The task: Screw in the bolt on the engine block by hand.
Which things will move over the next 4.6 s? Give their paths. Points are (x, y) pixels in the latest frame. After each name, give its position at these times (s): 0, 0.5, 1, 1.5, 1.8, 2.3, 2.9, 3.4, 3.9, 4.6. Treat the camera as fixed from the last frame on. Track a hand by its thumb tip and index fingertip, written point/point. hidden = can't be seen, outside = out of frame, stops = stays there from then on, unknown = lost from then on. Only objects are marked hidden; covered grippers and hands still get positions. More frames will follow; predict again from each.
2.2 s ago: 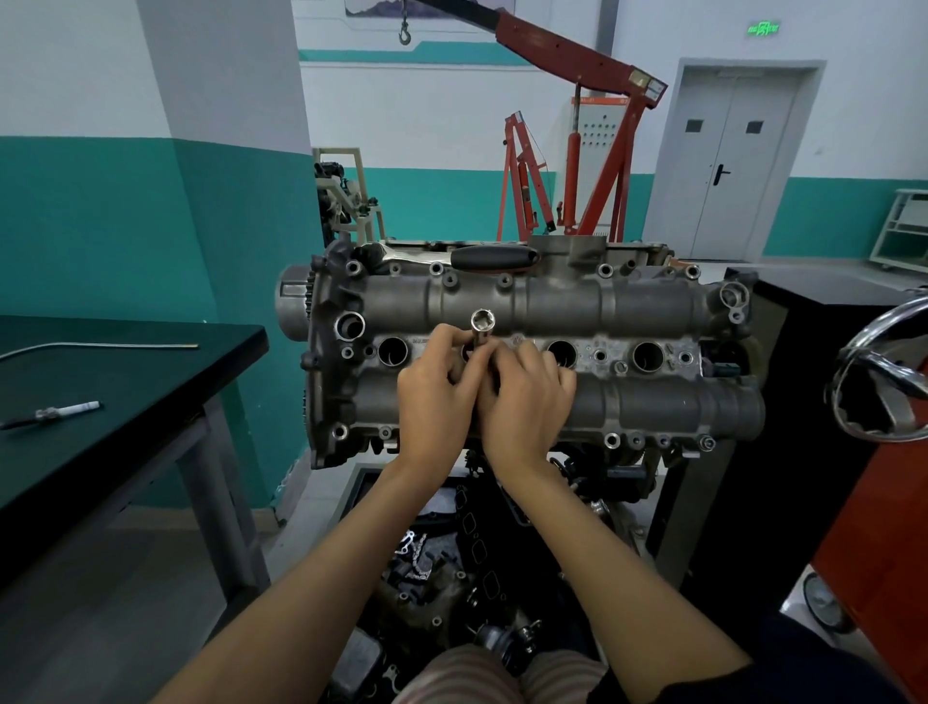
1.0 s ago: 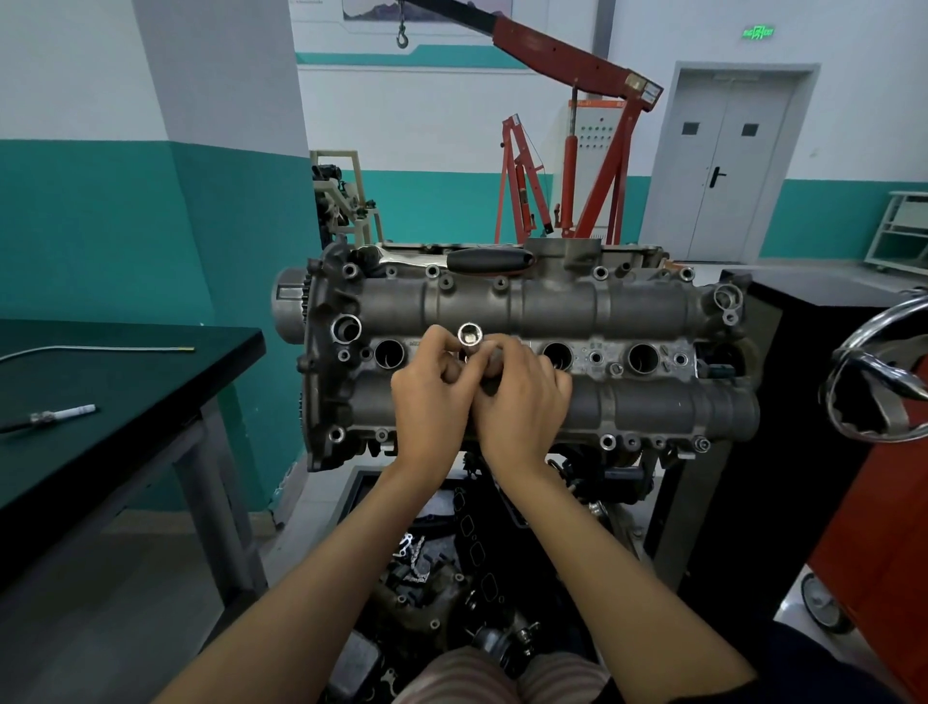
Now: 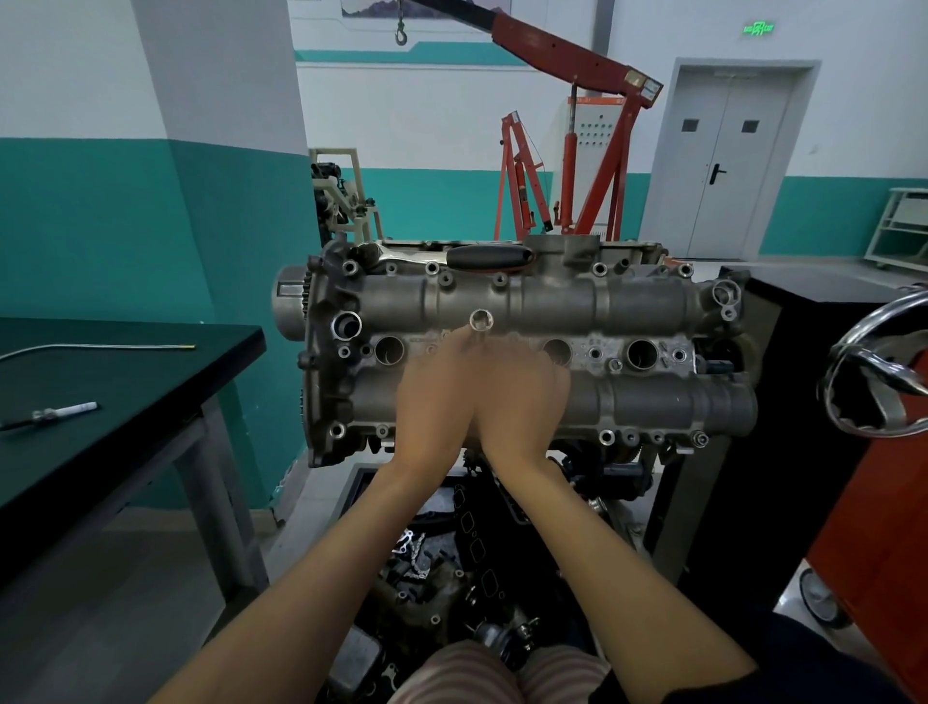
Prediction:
left hand: (469, 348)/(475, 336) (475, 351)/(477, 339) (483, 348)/(478, 336) (488, 345)/(478, 340) (476, 347)/(478, 344) (473, 347)/(471, 345) (478, 344)/(472, 353) (482, 345)/(485, 350) (472, 351)/(479, 338) (475, 347)/(477, 334)

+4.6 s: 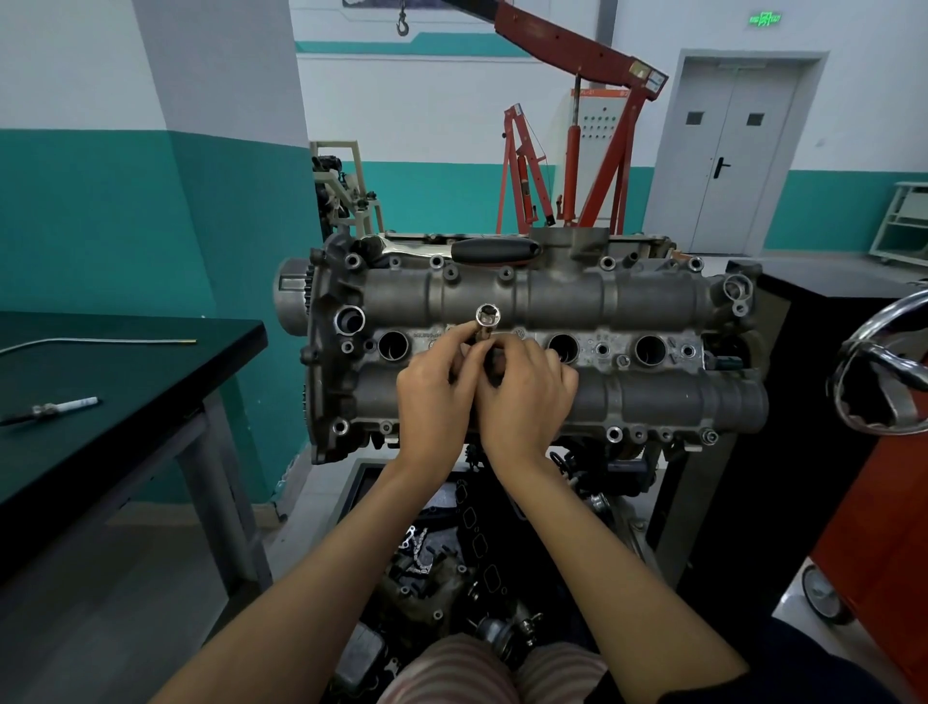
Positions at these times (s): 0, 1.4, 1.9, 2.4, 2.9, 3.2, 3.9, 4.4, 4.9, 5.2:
chrome socket extension bar: (487, 319) (485, 330) (483, 333) (474, 326) (466, 325) (468, 328) (475, 339) (468, 334) (468, 330) (475, 325)
left hand: (480, 344)/(483, 330) (488, 346)/(483, 348) (490, 342)/(482, 354) (490, 333)/(477, 345) (489, 334)/(474, 345) (484, 338)/(477, 341) (488, 341)/(485, 345) (484, 339)/(476, 349) (491, 334)/(474, 353) (480, 343)/(476, 332)
right hand: (476, 345)/(490, 347) (472, 341)/(490, 351) (480, 337)/(497, 347) (482, 337)/(483, 357) (471, 340)/(489, 360) (472, 343)/(484, 361) (482, 340)/(478, 362) (473, 343)/(470, 364) (476, 350)/(491, 365) (468, 344)/(482, 359)

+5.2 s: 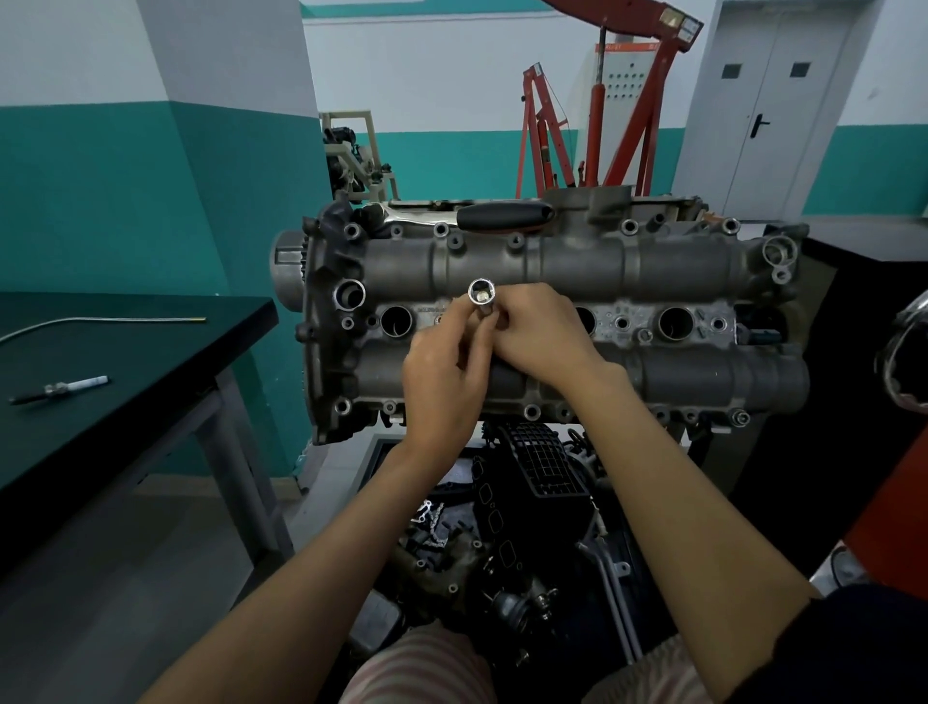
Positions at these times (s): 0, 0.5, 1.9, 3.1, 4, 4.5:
left hand: (486, 317)/(483, 305) (491, 312)/(473, 328) (481, 304)/(473, 317) (491, 318)/(478, 326) (491, 312)/(476, 324) (496, 311)/(478, 334)
right hand: (475, 317)/(490, 334) (480, 336)/(492, 341) (465, 303)/(500, 326) (475, 316)/(481, 329) (469, 315)/(486, 325) (478, 318)/(500, 323)

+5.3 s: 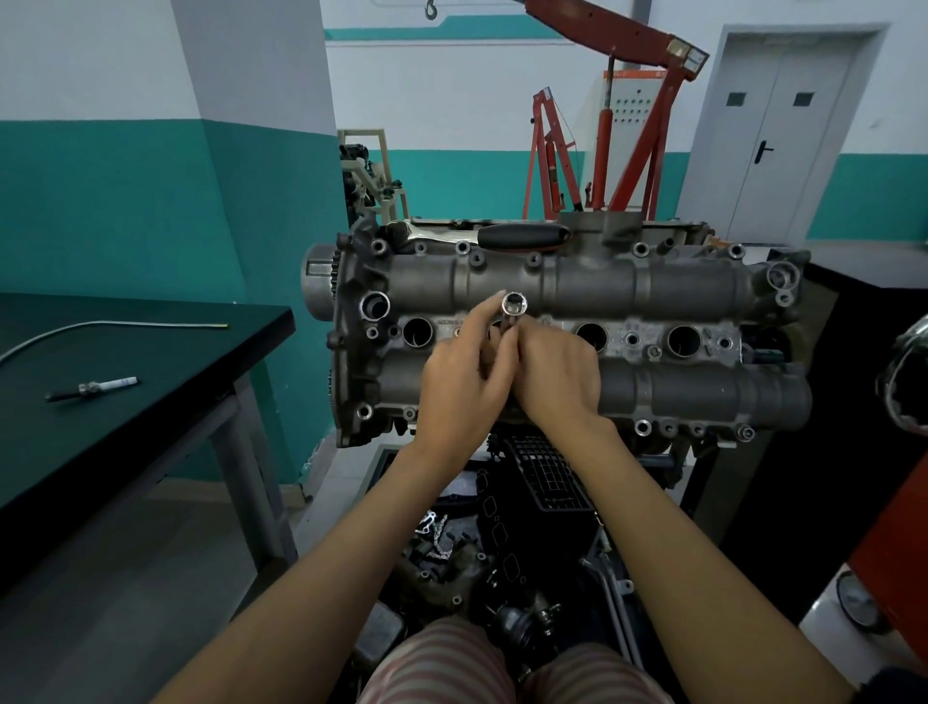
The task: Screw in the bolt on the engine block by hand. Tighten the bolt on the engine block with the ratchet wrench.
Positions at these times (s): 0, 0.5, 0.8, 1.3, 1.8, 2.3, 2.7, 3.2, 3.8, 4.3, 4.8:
chrome socket extension bar: (513, 308) (509, 314) (504, 301) (506, 315) (520, 296) (550, 351) (623, 351) (605, 409) (516, 366) (158, 383) (150, 441)
spark plug: hidden hidden hidden hidden hidden hidden hidden hidden (338, 292) outside (34, 386)
left hand: (509, 329)/(507, 303) (513, 331)/(511, 306) (510, 321)/(501, 326) (510, 333)/(513, 293) (540, 307)/(496, 315) (440, 330)/(451, 306) (495, 302)/(534, 323) (505, 281)/(522, 297) (389, 245)/(404, 256) (86, 328)/(97, 312) (73, 397)/(101, 389)
right hand: (497, 328)/(513, 343) (496, 328)/(511, 351) (491, 329)/(517, 330) (498, 337)/(504, 318) (495, 311)/(481, 323) (503, 335)/(487, 346) (564, 336)/(523, 351) (506, 295)/(514, 359) (440, 252)/(432, 284) (115, 312)/(89, 318) (118, 391)/(102, 391)

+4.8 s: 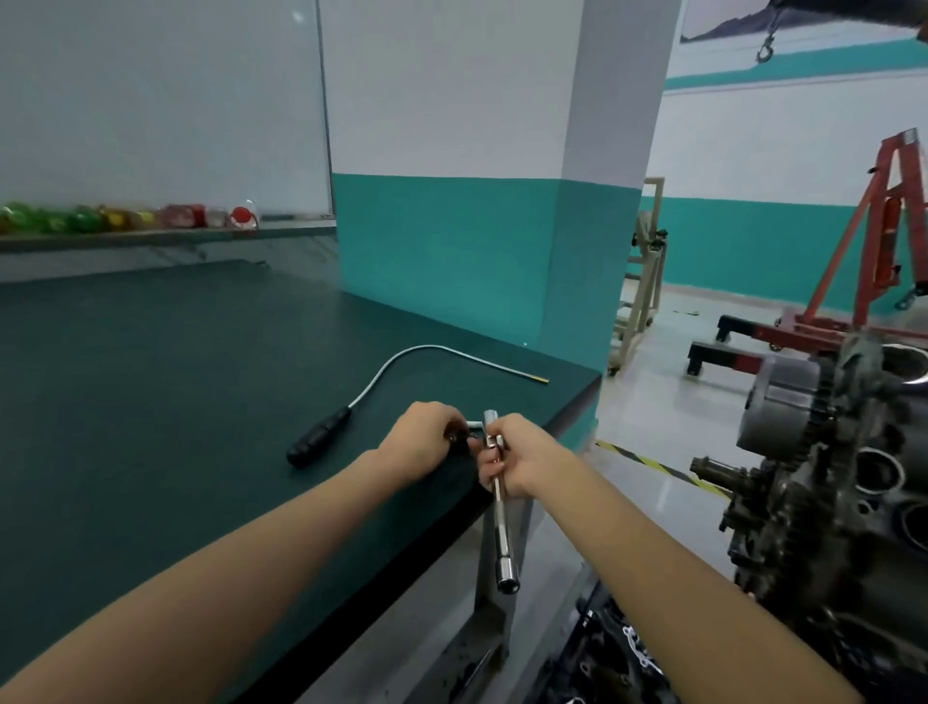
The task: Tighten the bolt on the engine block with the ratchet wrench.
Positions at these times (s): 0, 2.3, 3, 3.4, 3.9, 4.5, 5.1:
chrome socket extension bar: (499, 501) outside outside outside outside outside outside
spark plug: (454, 434) (623, 538) hidden hidden hidden hidden hidden
left hand: (447, 432)/(463, 427) outside outside outside outside outside outside
right hand: (482, 438)/(476, 438) outside outside outside outside outside outside

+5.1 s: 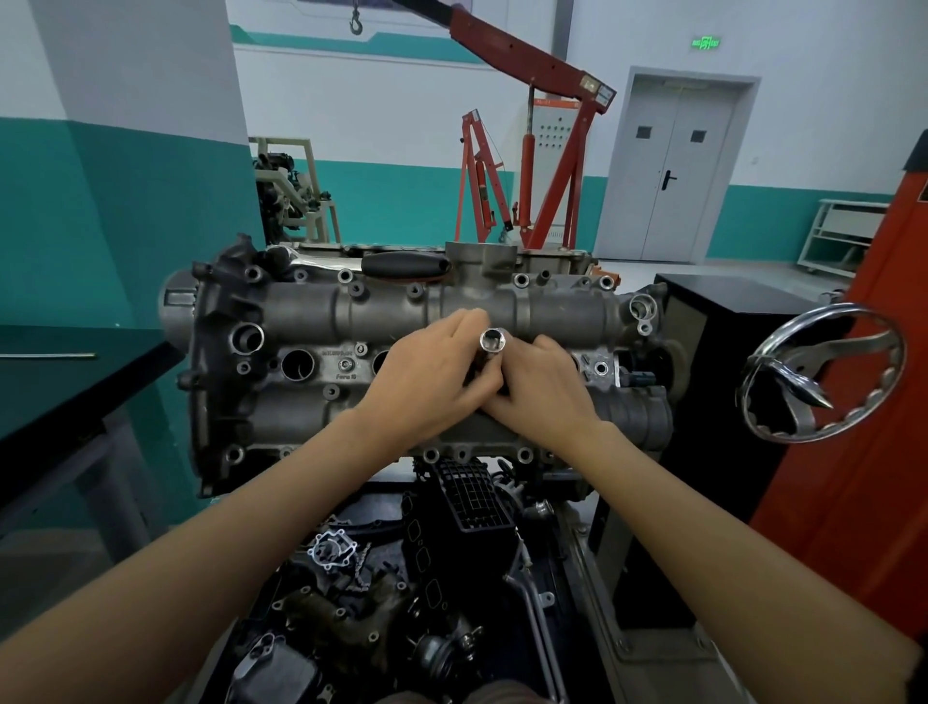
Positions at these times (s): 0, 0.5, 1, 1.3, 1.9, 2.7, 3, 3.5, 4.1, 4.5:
left hand: (502, 348)/(472, 350) (499, 350)/(471, 358) (508, 350)/(467, 374) (506, 350)/(467, 364) (499, 355)/(474, 363) (507, 354)/(474, 362) (508, 344)/(463, 371) (506, 345)/(470, 377) (499, 351)/(470, 362) (509, 351)/(465, 375)
right hand: (472, 368)/(484, 363) (472, 365)/(487, 365) (483, 366)/(495, 376) (466, 367)/(481, 365) (484, 368)/(497, 385) (486, 377)/(502, 384) (465, 366)/(492, 376) (473, 367)/(489, 374) (476, 370)/(483, 368) (483, 372)/(490, 379)

